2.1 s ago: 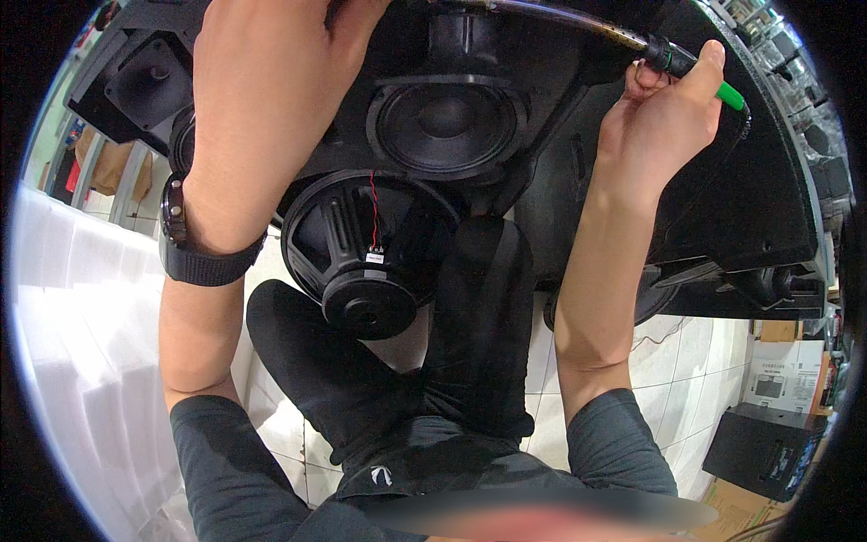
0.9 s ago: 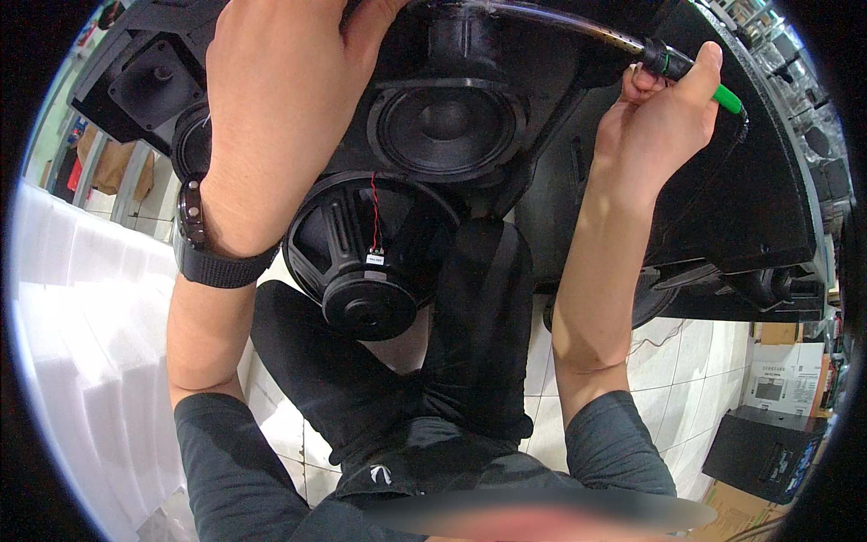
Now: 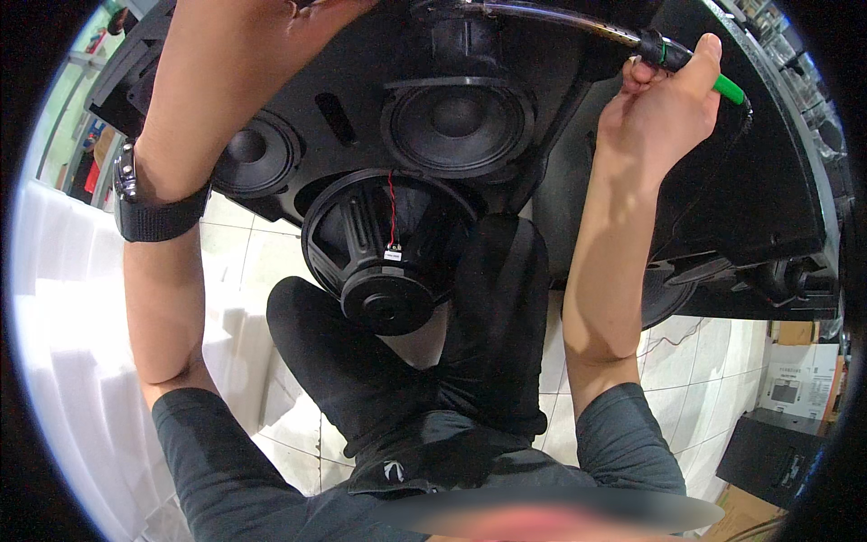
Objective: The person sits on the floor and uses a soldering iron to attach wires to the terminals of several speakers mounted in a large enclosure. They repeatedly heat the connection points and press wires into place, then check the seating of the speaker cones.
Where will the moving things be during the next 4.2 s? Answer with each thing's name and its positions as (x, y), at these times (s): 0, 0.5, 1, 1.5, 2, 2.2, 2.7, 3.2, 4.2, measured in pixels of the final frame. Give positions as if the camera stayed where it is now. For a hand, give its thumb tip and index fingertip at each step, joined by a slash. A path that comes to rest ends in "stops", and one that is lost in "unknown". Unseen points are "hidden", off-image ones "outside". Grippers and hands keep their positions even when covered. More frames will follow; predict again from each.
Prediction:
soldering iron with green handle: (631, 39) (633, 46) (631, 44) (631, 43) (630, 44) (631, 45) (632, 47) (639, 58) (746, 197)
thin solder wire: hidden hidden outside outside outside outside outside (274, 185) (304, 288)
left hand: outside outside outside outside outside outside outside (251, 202)/(254, 185) (291, 290)/(288, 280)
right hand: (710, 46)/(677, 60) (715, 57)/(683, 61) (713, 54)/(686, 64) (712, 54)/(685, 68) (711, 53)/(686, 67) (712, 54)/(686, 68) (713, 54)/(687, 66) (717, 68)/(690, 77) (784, 249)/(753, 220)

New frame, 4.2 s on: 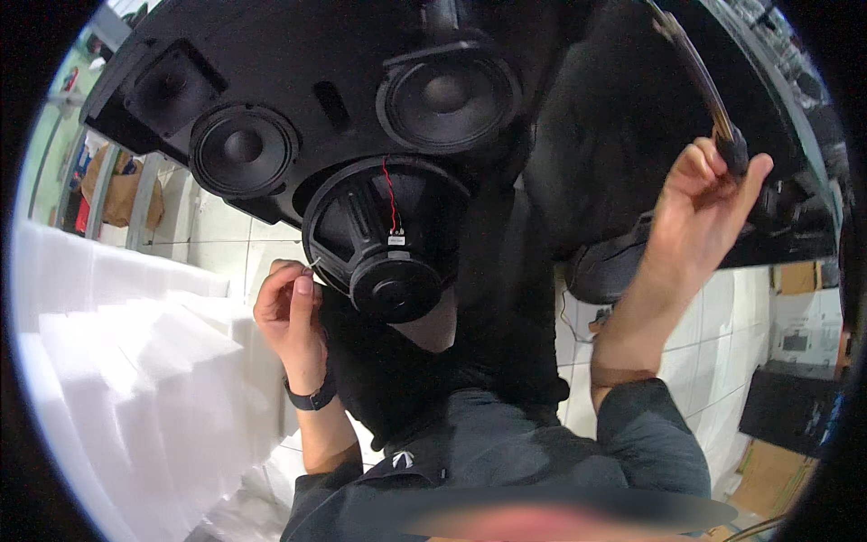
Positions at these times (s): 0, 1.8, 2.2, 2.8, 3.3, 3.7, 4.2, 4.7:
soldering iron with green handle: (722, 125) (610, 357) stops
right hand: (768, 171)/(734, 149) (613, 355)/(600, 355) (613, 359)/(604, 361) (494, 82)/(510, 33) (500, 54)/(479, 26) (508, 48)/(481, 19) (500, 38)/(474, 9) (492, 45)/(472, 15)

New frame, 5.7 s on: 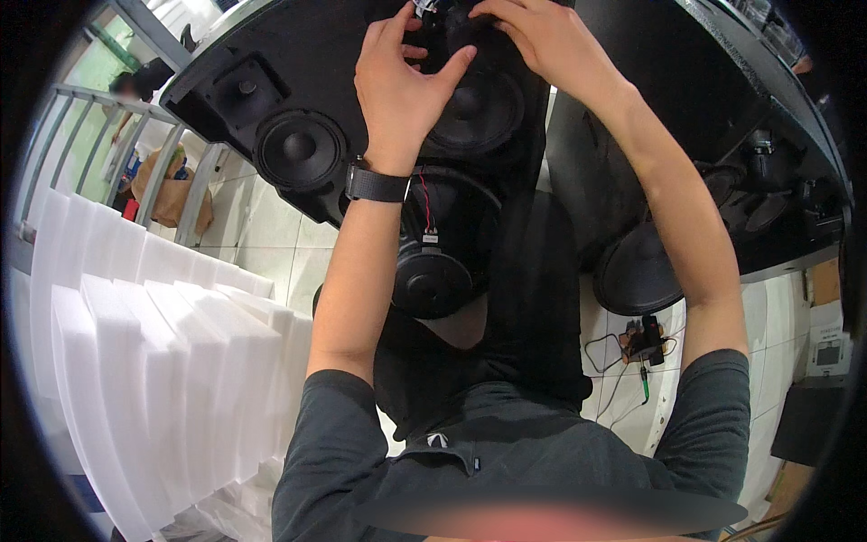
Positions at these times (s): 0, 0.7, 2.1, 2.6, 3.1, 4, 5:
black horn tweeter: (452, 20) hidden (445, 32) (429, 19) stops
black horn tweeter: (245, 91) (245, 91) (257, 90) (255, 98) (253, 104) (250, 105) (243, 112)
left hand: (468, 49)/(422, 8) (467, 30)/outside (237, 100)/(219, 96) (241, 109)/(228, 103) (243, 114)/(233, 107) (250, 120)/(240, 118) (255, 112)/(244, 110)
right hand: (504, 24)/(484, 12) (498, 15)/(483, 2) (487, 1)/outside (492, 25)/outside (369, 121)/(360, 91) (275, 110)/(279, 91) (278, 101)/(279, 88)

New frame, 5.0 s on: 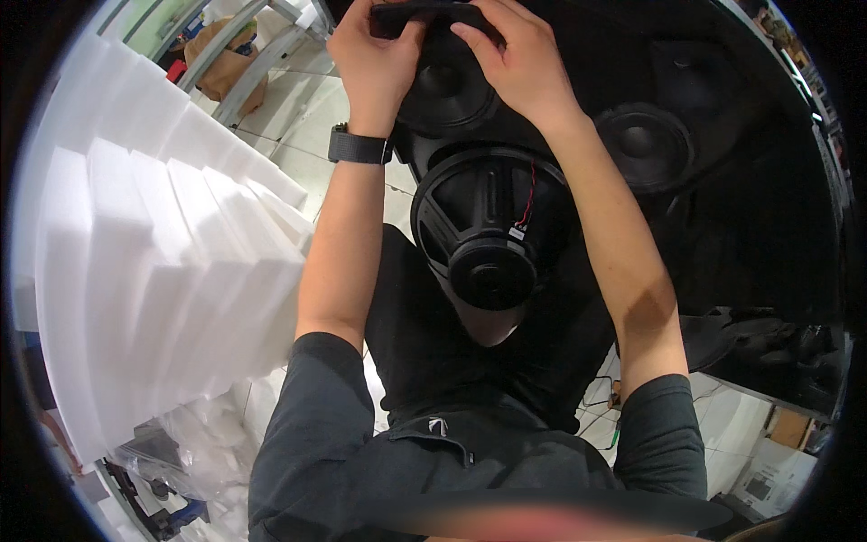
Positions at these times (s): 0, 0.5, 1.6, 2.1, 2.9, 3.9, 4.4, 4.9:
black horn tweeter: (423, 12) (434, 14) (466, 11) (466, 11) (466, 11) outside outside (421, 1)
left hand: (415, 17)/(402, 7) (419, 13)/outside outside outside outside (409, 6)/(408, 4) (398, 7)/(405, 3) (400, 6)/(406, 4)
right hand: (466, 24)/(472, 9) (473, 32)/(473, 10) (555, 301)/(562, 281) (564, 352)/(568, 343) (580, 355)/(583, 349) (463, 55)/(461, 15) (459, 59)/(442, 22) (458, 56)/(437, 26)

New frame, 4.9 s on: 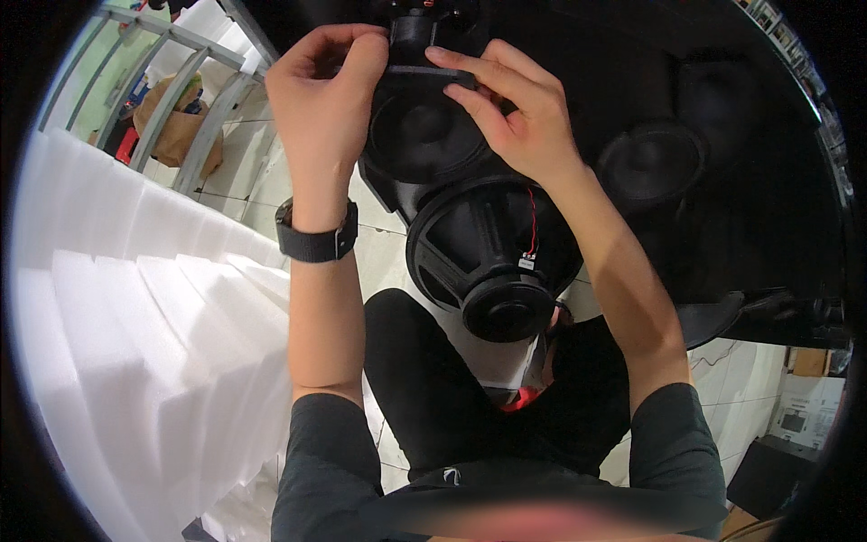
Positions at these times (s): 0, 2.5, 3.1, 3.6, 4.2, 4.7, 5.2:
soldering iron with green handle: hidden (645, 421) (708, 366) (741, 290) (784, 223) (704, 92) (621, 55)
left hand: (372, 40)/(376, 35) (337, 127)/(345, 108) unknown
right hand: (452, 95)/(426, 62) (645, 418)/(640, 415) (715, 374)/(706, 370) (753, 323)/(737, 311) (813, 268)/(798, 229) (755, 119)/(726, 102) (702, 73)/(680, 75)

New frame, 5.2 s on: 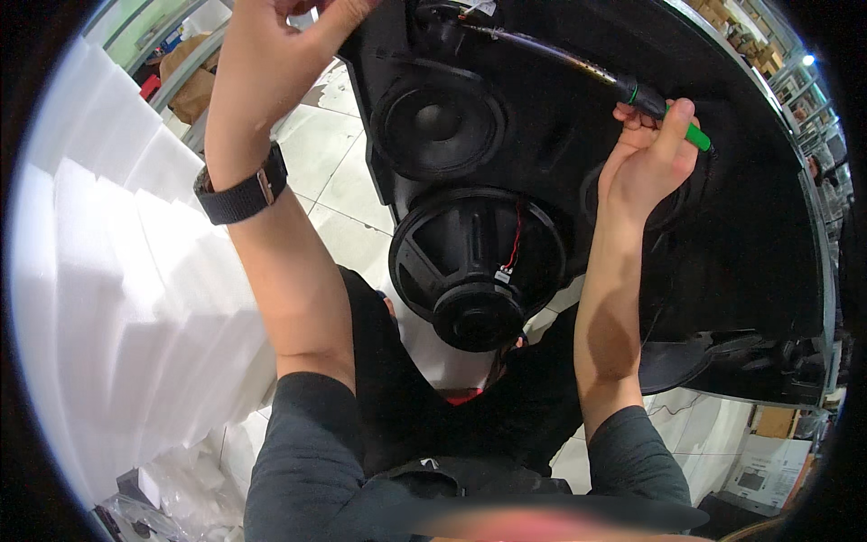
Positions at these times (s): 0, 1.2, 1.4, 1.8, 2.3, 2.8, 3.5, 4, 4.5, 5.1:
soldering iron with green handle: (616, 84) (608, 86) (608, 88) (605, 97) (603, 92) (600, 88) (606, 95) stops
thin solder wire: hidden outside outside (441, 7) outside outside (429, 1) (438, 6) (442, 6) (446, 6)
left hand: outside outside (408, 7)/outside (417, 8)/outside outside outside (391, 3)/outside (395, 6)/outside (402, 6)/outside outside

